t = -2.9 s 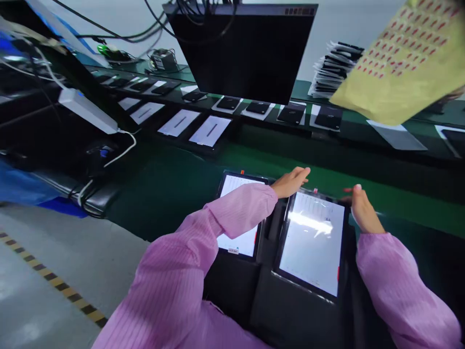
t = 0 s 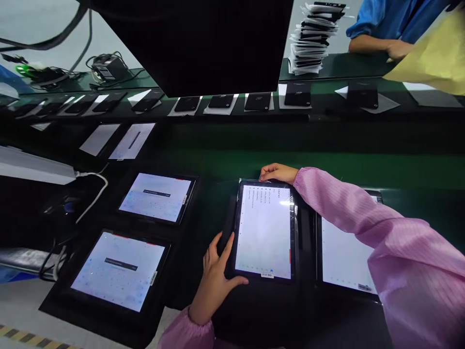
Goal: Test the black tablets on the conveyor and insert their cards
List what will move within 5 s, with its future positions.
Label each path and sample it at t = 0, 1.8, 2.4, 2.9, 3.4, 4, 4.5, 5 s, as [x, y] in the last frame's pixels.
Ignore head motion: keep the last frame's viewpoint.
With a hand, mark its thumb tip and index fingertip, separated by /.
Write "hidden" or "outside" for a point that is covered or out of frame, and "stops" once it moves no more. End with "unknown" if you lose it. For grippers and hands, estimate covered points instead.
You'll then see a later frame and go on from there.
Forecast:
black tablet: [264, 231] [264, 231] [264, 231] [264, 231] [290, 158] [406, 143] stops
black tablet: [347, 247] [347, 247] [347, 247] [347, 247] [367, 163] [420, 126] stops
black two-slot tray: [305, 276] [305, 276] [305, 276] [309, 279] [331, 185] [397, 154] stops
black tablet: [100, 139] [100, 139] [100, 139] [100, 139] [100, 139] [100, 139] [153, 142] [232, 149]
black tablet: [132, 141] [132, 141] [132, 141] [132, 141] [132, 141] [132, 141] [190, 136] [281, 153]
black two-slot tray: [114, 144] [114, 144] [114, 144] [114, 144] [114, 144] [114, 144] [172, 144] [255, 156]
small orange card: [260, 179] hidden hidden [458, 243] stops
small white and pink card: hidden [343, 183] [344, 182] [374, 181] [407, 180] [344, 234] [316, 204] [322, 159]
left hand: [242, 275]/[233, 235] [261, 273]/[237, 247] [331, 292]/[310, 249] [220, 289]/[217, 274] [258, 181]/[252, 176] [233, 150]/[222, 144] [221, 144]/[211, 142] [211, 144]/[204, 142]
right hand: [258, 182]/[264, 180] [343, 181]/[340, 184] [342, 184]/[342, 185] unknown

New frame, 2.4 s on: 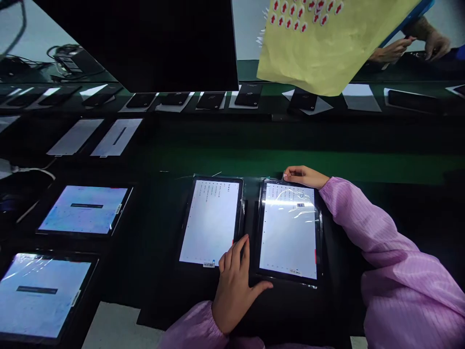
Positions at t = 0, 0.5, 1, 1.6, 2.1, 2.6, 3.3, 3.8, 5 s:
black tablet: [211, 222] [211, 222] [233, 155] [299, 144] stops
black tablet: [289, 230] [289, 230] [294, 160] [366, 141] stops
black two-slot tray: [251, 267] [250, 271] [266, 181] [342, 165] stops
black tablet: [76, 137] [76, 137] [76, 137] [76, 137] [105, 138] [193, 146] [219, 251] [214, 255] [195, 289]
black tablet: [117, 137] [117, 137] [117, 137] [117, 137] [160, 134] [247, 152] [297, 261] [293, 279] [293, 279]
black two-slot tray: [94, 142] [94, 142] [94, 142] [94, 142] [138, 142] [222, 154] [257, 261] [248, 286] [248, 286]
small white and pink card: [285, 177] [310, 176] [337, 175] [279, 225] [253, 198] [271, 156] [372, 300] [287, 298] [303, 235]
left hand: [265, 279]/[250, 240] [158, 283]/[163, 270] [212, 178]/[208, 173] [187, 147]/[176, 141] [174, 141]/[165, 139] [168, 141]/[162, 139] [170, 277]/[171, 270] [216, 218]/[216, 210] [179, 231]/[190, 245]

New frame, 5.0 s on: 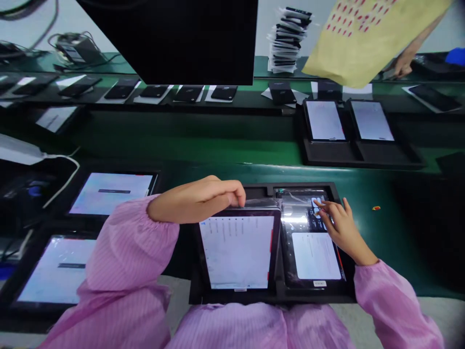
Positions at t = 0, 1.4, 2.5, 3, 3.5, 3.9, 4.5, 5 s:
black tablet: [237, 250] [186, 301] [144, 300] [169, 290] [240, 206] [258, 193] stops
black tablet: [311, 240] [311, 240] [311, 240] [311, 240] [311, 240] [317, 237] [352, 239] [355, 243]
small orange card: [376, 207] [376, 207] [376, 207] [376, 207] [376, 207] [370, 206] [408, 185] [401, 197]
small white and pink card: [318, 213] [265, 228] [231, 232] [226, 227] [230, 160] [236, 162] stops
left hand: [231, 198]/[238, 211] [220, 234]/[231, 248] [206, 226]/[187, 228] [209, 213]/[199, 216] [215, 147]/[223, 162] [295, 194]/[287, 192] [333, 188]/[336, 199] [357, 209]/[369, 217]
right hand: [320, 214]/[318, 214] [260, 230]/[260, 234] [215, 241]/[221, 253] [214, 236]/[223, 246] [390, 199]/[394, 198] [368, 203]/[377, 207] [402, 184]/[407, 182] [407, 196]/[401, 198]

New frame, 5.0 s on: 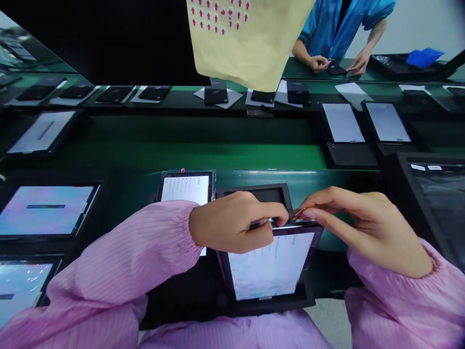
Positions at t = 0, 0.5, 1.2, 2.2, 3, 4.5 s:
black tablet: [269, 262] [260, 276] [252, 283] [259, 213] [256, 215] [256, 215]
small orange card: [294, 216] [269, 239] [250, 252] [250, 164] [249, 163] [298, 179]
left hand: [265, 227]/[278, 235] [254, 230]/[244, 232] [241, 240]/[228, 249] [228, 149]/[236, 159] [248, 252]/[230, 213] [167, 262]/[145, 235]
right hand: [304, 213]/[302, 215] [278, 230]/[280, 235] [256, 248]/[259, 256] [285, 175]/[288, 164] [246, 165]/[252, 165] [173, 170]/[187, 173]

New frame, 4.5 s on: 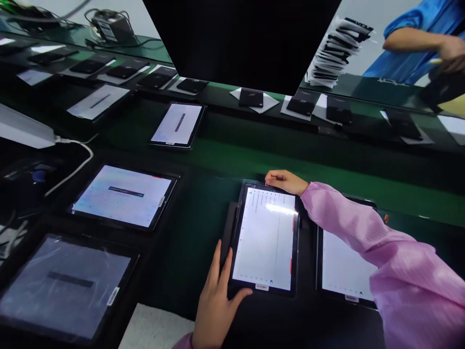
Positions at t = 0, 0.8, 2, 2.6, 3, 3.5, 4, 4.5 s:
black tablet: [267, 239] [267, 239] [314, 137] [333, 140] stops
black tablet: [349, 257] [349, 257] [366, 146] [388, 150] stops
black two-slot tray: [307, 283] [305, 280] [340, 165] [364, 169] stops
black tablet: [177, 124] [177, 124] [177, 124] [256, 123] [327, 309] [351, 339] hidden hidden
small black tray: [179, 132] [179, 132] [179, 132] [247, 145] [306, 309] [317, 323] [310, 319] [310, 319]
small white and pink card: [267, 182] [268, 184] [332, 190] [337, 252] [341, 302] [350, 296] [440, 335] outside
left hand: [245, 282]/[231, 249] [220, 282]/[215, 254] [277, 136]/[271, 139] unknown
right hand: [264, 182]/[269, 186] [265, 180]/[270, 181] [332, 181]/[327, 184] [258, 125]/[255, 124] [345, 288]/[333, 287] [353, 285]/[341, 287] [429, 316]/[411, 315] [415, 254]/[419, 256]

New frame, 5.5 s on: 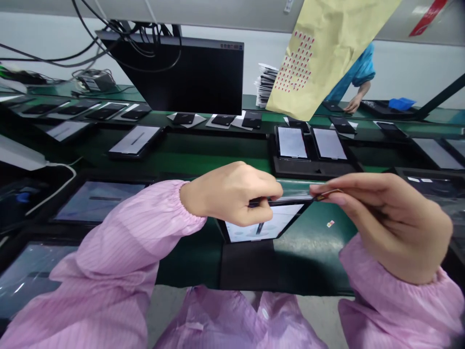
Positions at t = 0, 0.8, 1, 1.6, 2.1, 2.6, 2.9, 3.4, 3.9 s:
black tablet: [263, 219] [242, 224] [239, 223] [242, 222] [263, 211] [266, 208] [265, 210] [263, 216] [255, 217]
small orange card: [321, 196] [248, 191] [248, 191] [247, 198] [252, 181] [257, 176] [255, 181] [256, 186] [250, 183]
left hand: [263, 199]/[267, 210] [245, 181]/[235, 185] [245, 181]/[234, 185] [245, 185]/[236, 192] [241, 169]/[233, 176] [246, 163]/[236, 167] [247, 167]/[234, 174] [251, 172]/[235, 179] [244, 170]/[235, 175]
right hand: [329, 196]/[329, 182] [254, 186]/[258, 193] [255, 187]/[258, 194] [251, 195]/[257, 207] [276, 209]/[317, 180] [288, 199]/[321, 167] [281, 199]/[322, 170] [289, 202]/[332, 174] [254, 182]/[257, 183]

